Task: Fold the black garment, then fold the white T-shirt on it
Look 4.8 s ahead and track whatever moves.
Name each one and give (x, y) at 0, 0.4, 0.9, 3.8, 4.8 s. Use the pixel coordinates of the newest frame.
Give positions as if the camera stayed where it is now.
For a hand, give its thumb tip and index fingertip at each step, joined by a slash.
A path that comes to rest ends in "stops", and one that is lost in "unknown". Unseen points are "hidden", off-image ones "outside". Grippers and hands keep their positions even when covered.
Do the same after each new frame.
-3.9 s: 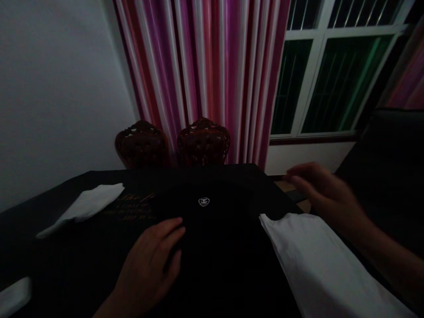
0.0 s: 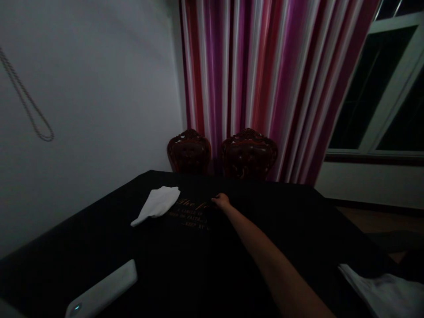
black garment: (235, 261) (231, 257) (259, 250) outside outside
left hand: (210, 285)/(210, 293) (198, 257)/(196, 264) (228, 218)/(220, 215) (339, 253)/(305, 237) (223, 230)/(213, 217)
right hand: (211, 197)/(213, 198) (222, 221)/(225, 212) (247, 244)/(249, 226) outside unknown

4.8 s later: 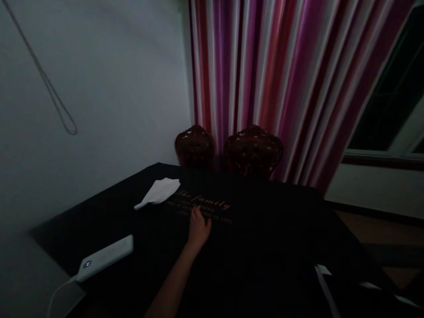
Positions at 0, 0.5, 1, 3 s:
white T-shirt: (160, 191) (159, 190) (222, 268) (261, 239)
left hand: (208, 221)/(201, 209) (171, 201)/(170, 200) (217, 265)/(212, 273) (196, 143)/(184, 142)

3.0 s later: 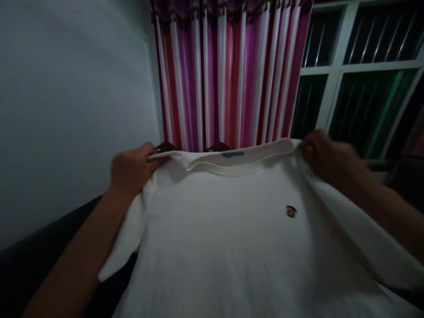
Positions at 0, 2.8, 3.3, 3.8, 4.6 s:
white T-shirt: (235, 243) (186, 277) (195, 280) (198, 278) (199, 263)
right hand: (289, 153)/(289, 149) (206, 240)/(209, 228) (182, 241)/(182, 234) (187, 237)/(191, 226) (186, 257)/(193, 237)

